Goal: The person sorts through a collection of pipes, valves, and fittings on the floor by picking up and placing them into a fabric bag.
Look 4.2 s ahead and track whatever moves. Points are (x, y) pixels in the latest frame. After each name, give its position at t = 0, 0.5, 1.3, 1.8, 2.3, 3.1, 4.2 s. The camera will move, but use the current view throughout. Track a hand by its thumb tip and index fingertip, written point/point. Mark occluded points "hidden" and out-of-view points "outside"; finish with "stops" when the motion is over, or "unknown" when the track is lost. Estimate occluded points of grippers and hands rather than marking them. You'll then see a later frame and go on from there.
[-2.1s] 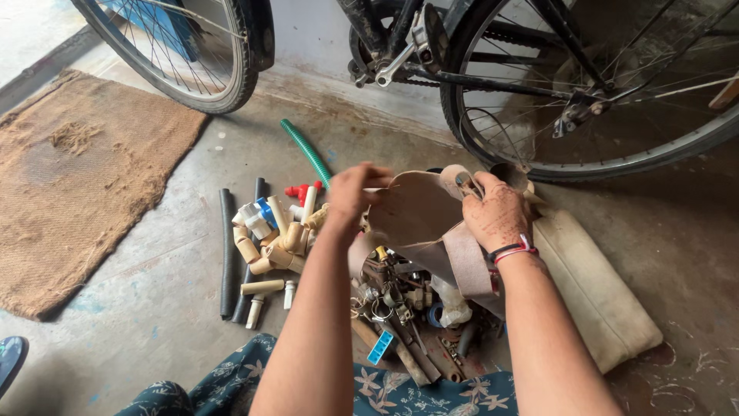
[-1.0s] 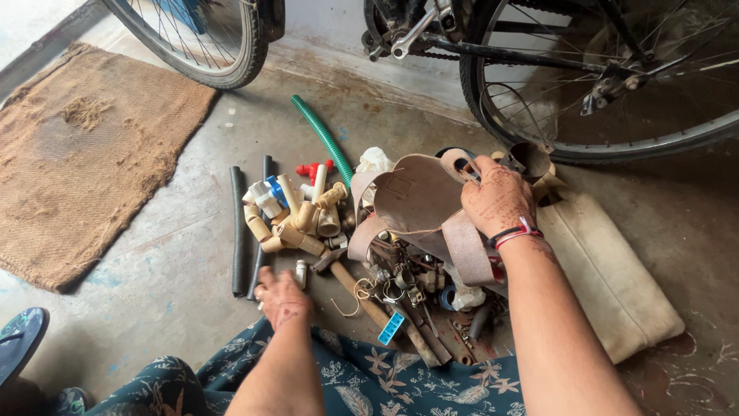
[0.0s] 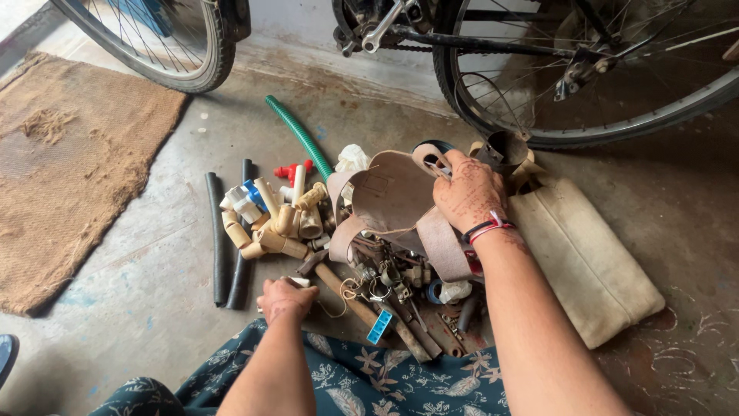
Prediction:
pale pink fabric bag: (401, 208) (403, 211) (429, 221) (407, 213) (396, 212) stops
handful of short beige and white pipe pieces: (291, 285) (311, 211) (407, 200) (421, 207) hidden hidden hidden
left hand: (316, 287)/(294, 285) (257, 185)/(296, 195) (405, 171)/(415, 186) (336, 159)/(331, 145) (313, 284)/(295, 269) (279, 210)/(276, 217) (294, 238)/(274, 217)

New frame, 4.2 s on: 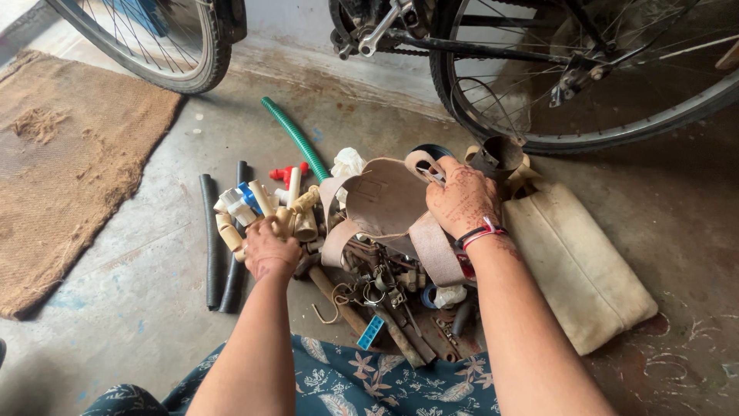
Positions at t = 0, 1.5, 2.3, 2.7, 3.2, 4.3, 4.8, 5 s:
pale pink fabric bag: (395, 214) (392, 209) (410, 231) (393, 213) (390, 215) (395, 215) (423, 218) (443, 225)
handful of beige pipe fittings: (281, 222) (297, 213) (392, 216) hidden hidden hidden hidden hidden
large beige reducer fitting: (305, 225) (305, 225) (305, 225) (306, 224) (308, 222) (296, 174) (399, 212) (424, 203)
left hand: (291, 240)/(272, 218) (278, 205)/(284, 216) (424, 204)/(412, 208) (314, 204)/(300, 200) (319, 252)/(300, 224) (274, 173)/(276, 184) (396, 166)/(386, 189) (420, 175)/(407, 174)
right hand: (434, 183)/(438, 166) (432, 181)/(435, 165) (433, 186)/(437, 169) (433, 183)/(438, 166) (431, 185)/(436, 168) (432, 187)/(437, 172) (444, 184)/(445, 171) (467, 169)/(476, 153)

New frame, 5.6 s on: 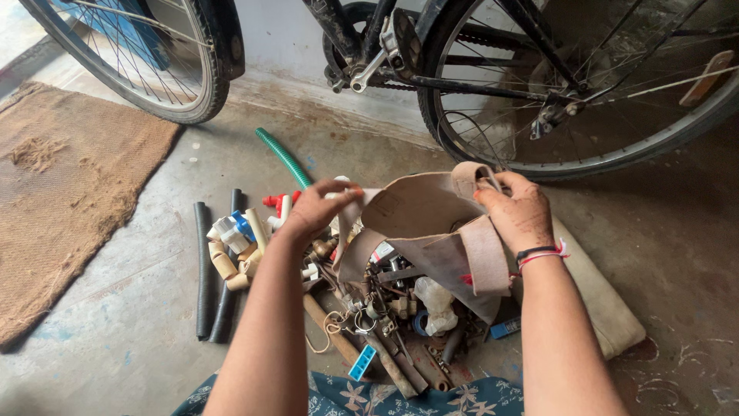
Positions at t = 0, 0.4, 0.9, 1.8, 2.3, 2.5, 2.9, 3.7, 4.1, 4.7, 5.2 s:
pale pink fabric bag: (430, 233) (424, 236) (385, 238) (382, 240) (390, 270) stops
beige straight pipe coupling: hidden hidden (314, 252) (309, 220) (378, 199) (390, 210) (397, 236) (417, 213) (415, 207) (417, 197) (336, 218)
left hand: (358, 194)/(351, 190) (381, 197)/(387, 202) (303, 260)/(275, 245) (314, 216)/(311, 217) (381, 185)/(380, 187) (405, 190)/(408, 192) (410, 177)/(420, 177) (401, 145)/(419, 167) (399, 157)/(397, 173) (396, 166)/(399, 185) (333, 195)/(323, 203)
right hand: (477, 192)/(485, 184) (456, 198)/(466, 188) (412, 209)/(426, 199) (411, 213)/(426, 202) (390, 204)/(388, 198) (396, 224)/(392, 209) (412, 251)/(388, 252) (398, 231)/(401, 231) (399, 222)/(415, 207) (410, 176)/(424, 187) (369, 255)/(399, 204)

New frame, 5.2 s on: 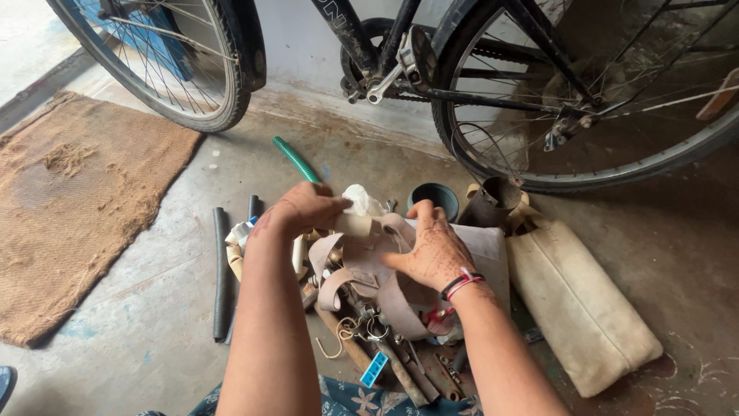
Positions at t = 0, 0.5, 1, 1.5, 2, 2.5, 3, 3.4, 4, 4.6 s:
pale pink fabric bag: (404, 275) (408, 274) (399, 253) (404, 250) (397, 256) (397, 250) (406, 246) (409, 255) stops
bunch of beige elbows and white tee: (237, 261) (237, 261) (237, 261) (257, 259) (259, 278) (299, 267) (323, 230) (350, 204) (327, 185) (381, 190)
white valve with blue handle: (240, 235) (240, 235) (240, 235) (240, 235) (257, 247) (264, 250) (293, 266) stops
short cream pipe: (278, 240) (278, 240) (278, 240) (278, 240) (284, 242) (289, 231) (254, 197) stops
black rubber hose: (253, 208) (253, 208) (253, 208) (253, 208) (252, 238) (254, 269) stops
left hand: (350, 202)/(339, 210) (397, 235)/(408, 233) (302, 257)/(275, 235) (289, 291)/(277, 267) (291, 295)/(293, 267) (300, 232)/(295, 241) (342, 206)/(331, 216) (352, 176)/(367, 182) (337, 167)/(346, 167) (382, 197)/(387, 189)
right hand: (384, 261)/(413, 211) (414, 240)/(429, 211) (416, 232)/(430, 211) (412, 232)/(424, 210) (409, 234)/(422, 211) (406, 233)/(418, 210) (420, 226)/(431, 206) (400, 226)/(394, 175) (401, 203)/(406, 194) (423, 183)/(416, 185)

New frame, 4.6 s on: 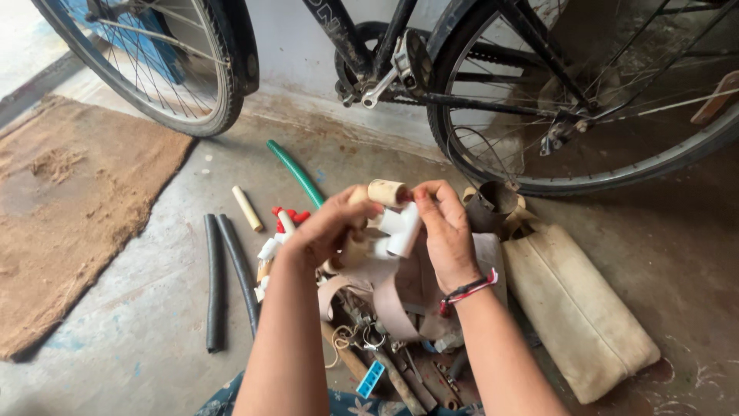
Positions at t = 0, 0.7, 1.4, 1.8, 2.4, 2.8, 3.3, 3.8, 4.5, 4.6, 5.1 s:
pale pink fabric bag: (410, 277) (404, 289) (408, 280) (398, 274) (428, 252) (425, 271) (395, 270) (390, 273) (403, 273) stops
bunch of beige elbows and white tee: (379, 222) (357, 227) hidden hidden hidden hidden hidden hidden hidden hidden hidden
white valve with blue handle: (285, 281) (285, 281) (285, 281) (285, 281) (285, 281) (285, 281) (294, 282) (300, 282) (356, 256) (371, 261) hidden
left hand: (378, 207)/(383, 197) (371, 216)/(368, 215) (422, 245)/(416, 239) (351, 260)/(316, 236) (379, 240)/(373, 220) (409, 272)/(414, 215) (303, 254)/(284, 250) (305, 297)/(290, 275) (357, 238)/(365, 247) (378, 248)/(383, 263) (388, 238)/(393, 247)
right hand: (420, 192)/(413, 194) (388, 242)/(398, 210) (416, 217)/(424, 208) (402, 249)/(415, 219) (465, 192)/(473, 201) (440, 233)/(453, 205) (418, 232)/(421, 219) (411, 237)/(416, 222) (410, 238)/(415, 224) stops

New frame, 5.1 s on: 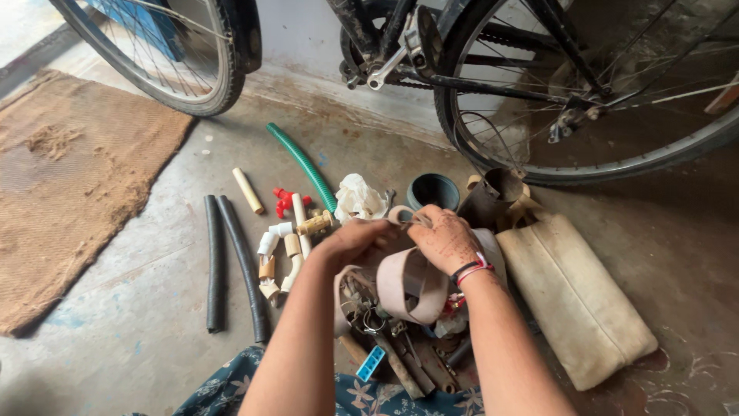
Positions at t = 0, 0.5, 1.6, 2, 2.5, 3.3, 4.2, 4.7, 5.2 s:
pale pink fabric bag: (406, 266) (399, 261) (397, 264) (399, 261) (430, 280) stops
bunch of white elbow and cream fittings: (279, 248) (280, 242) (292, 251) (321, 201) (403, 198) (385, 236) (339, 245) (351, 260) (394, 231)
left hand: (391, 228)/(396, 236) (307, 270)/(287, 253) (321, 249)/(305, 246) (293, 175)/(300, 187) (371, 153)/(396, 171) (369, 184)/(382, 222) (334, 202)/(357, 223) (363, 225)/(367, 244) (395, 230)/(409, 232)
right hand: (414, 228)/(418, 219) (410, 225)/(415, 215) (409, 225)/(414, 216) (395, 233)/(420, 212) (383, 219)/(395, 184) (389, 196)/(385, 180) (358, 256)/(352, 223) (360, 256)/(362, 225) (419, 237)/(428, 180)

